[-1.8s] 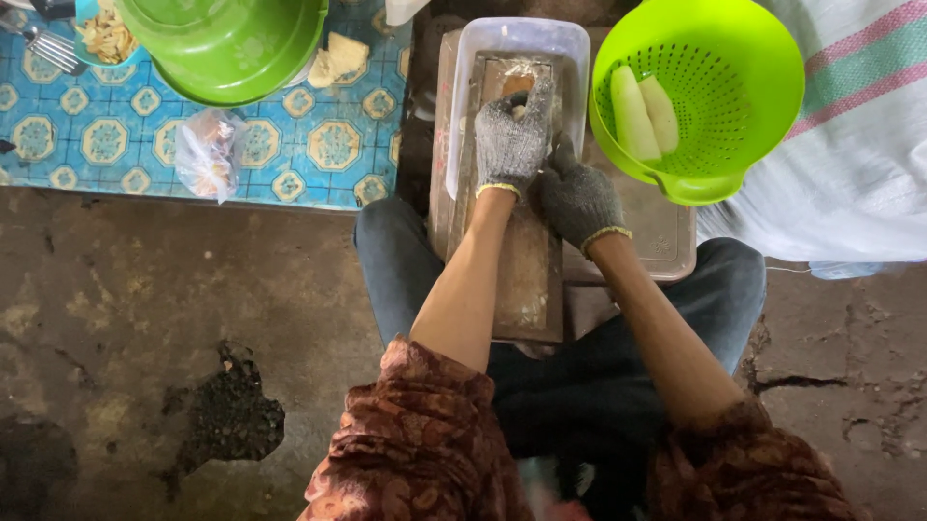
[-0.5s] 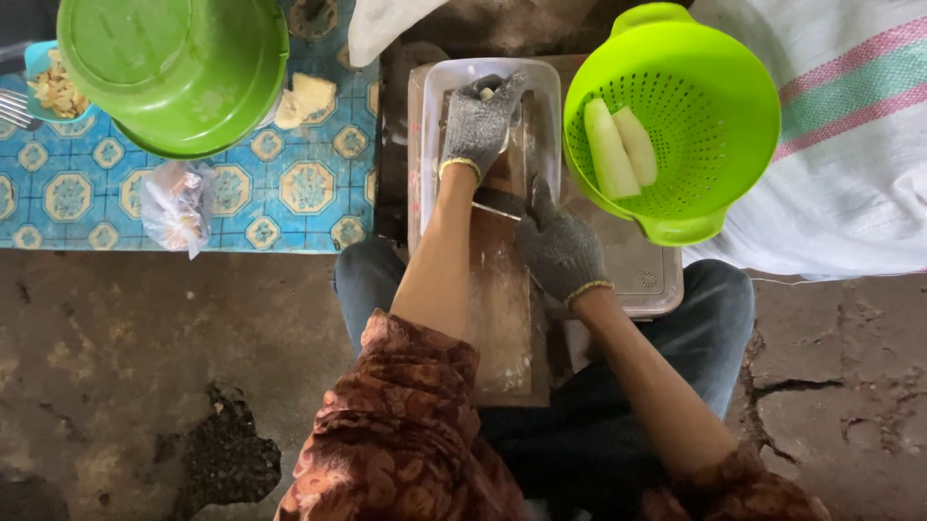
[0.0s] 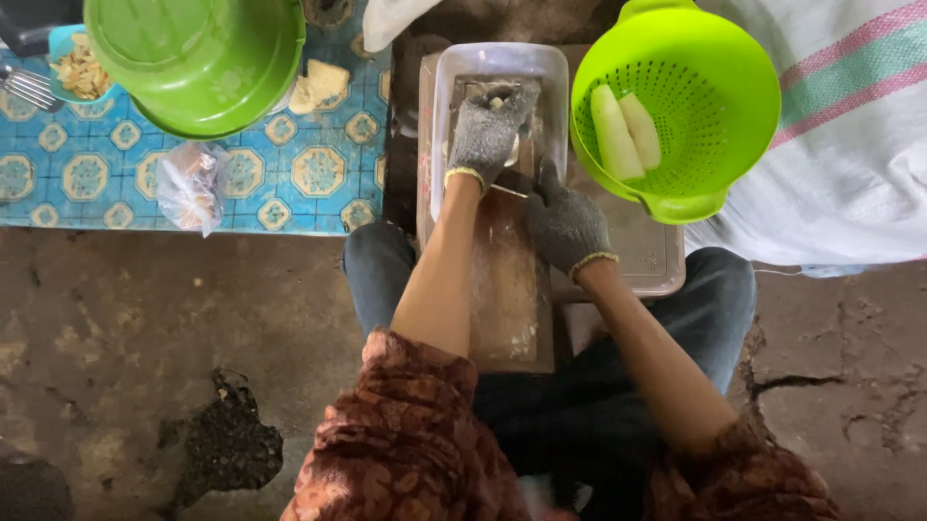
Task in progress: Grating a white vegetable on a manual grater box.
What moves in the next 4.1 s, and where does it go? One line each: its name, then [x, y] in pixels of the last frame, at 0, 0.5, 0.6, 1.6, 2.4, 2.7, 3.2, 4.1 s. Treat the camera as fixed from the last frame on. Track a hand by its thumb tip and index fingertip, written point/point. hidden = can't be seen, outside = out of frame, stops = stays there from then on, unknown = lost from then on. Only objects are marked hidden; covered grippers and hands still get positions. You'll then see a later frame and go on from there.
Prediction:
small white vegetable piece: [495, 103] [501, 150] [503, 157] [499, 174] [502, 123] [495, 84] [494, 51] [498, 78]
left hand: [531, 93]/[531, 112] [540, 134]/[533, 166] [542, 141]/[536, 173] [526, 153]/[523, 178] [519, 118]/[521, 130] [523, 65]/[513, 97] [525, 29]/[515, 72] [533, 70]/[533, 93]
right hand: [538, 202]/[548, 166] [533, 212]/[536, 211] [532, 214]/[537, 214] [526, 214]/[528, 212] [533, 200]/[544, 164] [532, 196]/[540, 166] [533, 202]/[539, 157] [534, 197]/[542, 168]

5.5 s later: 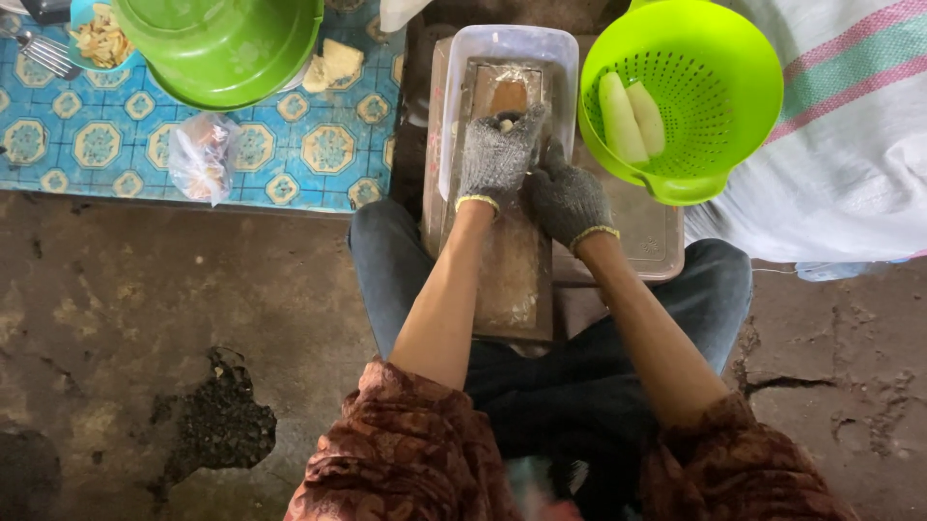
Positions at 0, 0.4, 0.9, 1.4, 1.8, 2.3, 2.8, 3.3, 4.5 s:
small white vegetable piece: [505, 124] [506, 119] [514, 107] [510, 99] [509, 85] outside outside outside [509, 100]
left hand: [538, 117]/[534, 143] [534, 103]/[532, 128] [540, 87]/[537, 109] [531, 89]/[526, 108] [531, 71]/[527, 94] outside/[519, 25] outside outside/[528, 24] [543, 90]/[536, 109]
right hand: [533, 171]/[540, 172] [531, 169]/[535, 172] [533, 162]/[540, 159] [532, 159]/[538, 162] [536, 152]/[541, 154] [535, 136]/[543, 102] [534, 137]/[545, 99] [536, 133]/[547, 99] [533, 160]/[540, 162]

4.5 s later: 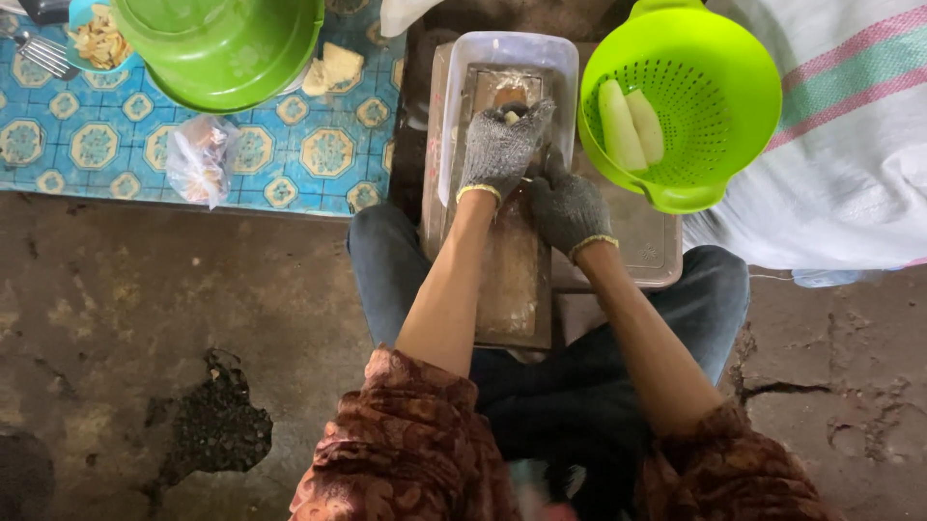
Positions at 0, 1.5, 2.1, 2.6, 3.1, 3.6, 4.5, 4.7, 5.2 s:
left hand: [545, 109]/[538, 126] [554, 137]/[546, 129] [534, 94]/[526, 136] [536, 69]/[534, 103] [530, 10]/[523, 61] outside [534, 43]/[542, 59] [530, 57]/[538, 76] [532, 99]/[535, 123]
right hand: [534, 178]/[542, 178] [532, 192]/[535, 188] [526, 177]/[537, 151] [532, 160]/[538, 136] [532, 151]/[544, 117] [533, 153]/[547, 115] [537, 158]/[546, 128] [540, 160]/[548, 129] [530, 169]/[546, 147]

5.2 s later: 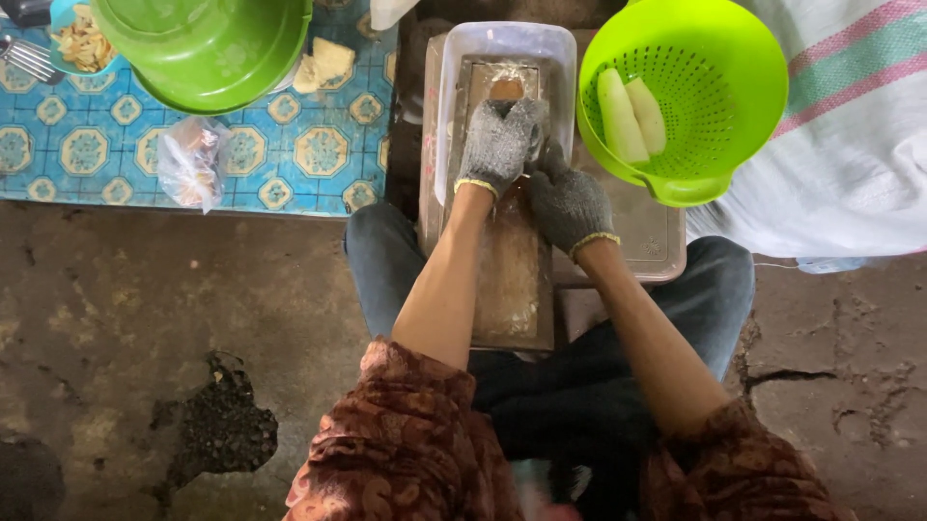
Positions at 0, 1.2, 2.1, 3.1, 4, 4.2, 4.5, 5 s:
left hand: [531, 108]/[535, 132] [525, 112]/[531, 137] [532, 81]/[533, 114] outside/[526, 34] [516, 19]/[530, 58] [519, 30]/[529, 70] [526, 55]/[542, 81] [525, 100]/[540, 139]
right hand: [532, 178]/[548, 154] [535, 176]/[552, 143] [542, 159]/[544, 144] [538, 154]/[546, 116] [542, 155]/[548, 126] [539, 162]/[550, 130] [537, 164]/[552, 146] [532, 172]/[542, 176]

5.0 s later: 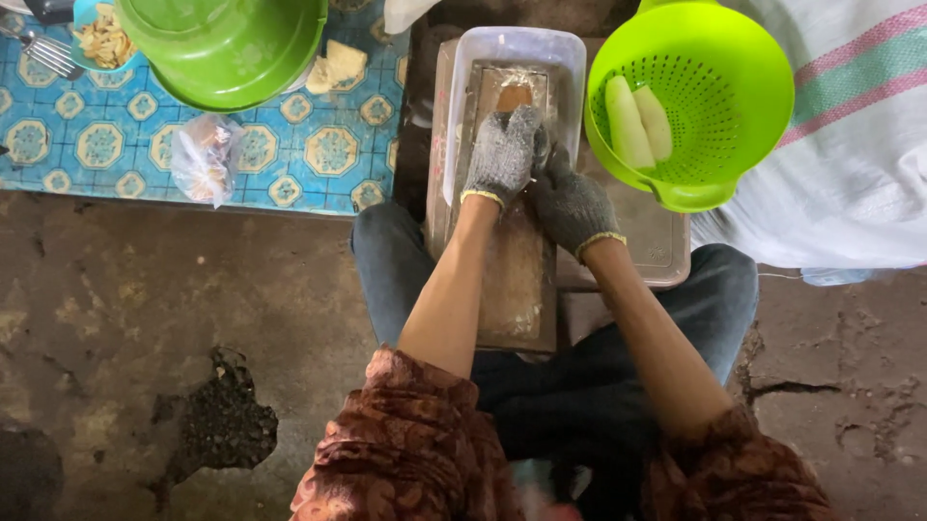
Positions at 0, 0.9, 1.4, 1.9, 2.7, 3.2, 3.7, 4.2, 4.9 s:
left hand: [528, 107]/[541, 144] [526, 124]/[542, 133] [527, 116]/[542, 122] [525, 87]/[534, 89] [517, 67]/[530, 77] [527, 66]/[537, 77] [528, 64]/[535, 63] [515, 2]/[528, 5] outside
right hand: [533, 177]/[543, 181] [538, 186]/[545, 172] [537, 189]/[561, 152] [534, 172]/[549, 149] [534, 156]/[548, 130] [533, 160]/[561, 123] [528, 162]/[542, 153] [537, 156]/[552, 119] [539, 153]/[554, 123]

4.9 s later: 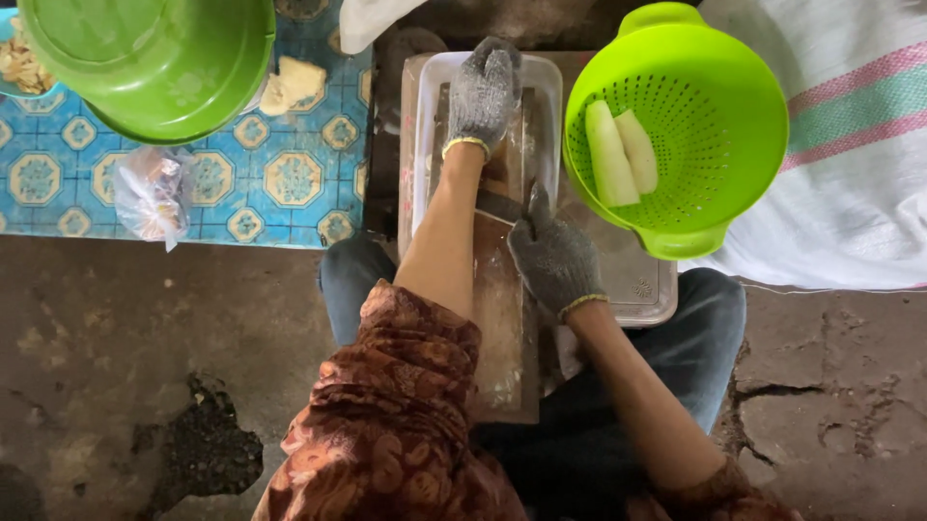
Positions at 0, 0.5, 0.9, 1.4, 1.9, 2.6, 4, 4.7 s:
left hand: [496, 57]/[519, 63] [502, 68]/[520, 81] [511, 109]/[526, 102] [508, 143]/[513, 143] [509, 200]/[519, 193] [507, 186]/[516, 174] [508, 131]/[517, 112] [497, 57]/[509, 47]
right hand: [522, 229]/[537, 193] [524, 230]/[537, 194] [522, 235]/[537, 201] [519, 243]/[539, 204] [517, 251]/[536, 222] [517, 248]/[534, 231] [516, 222]/[527, 194] [515, 222]/[527, 184]

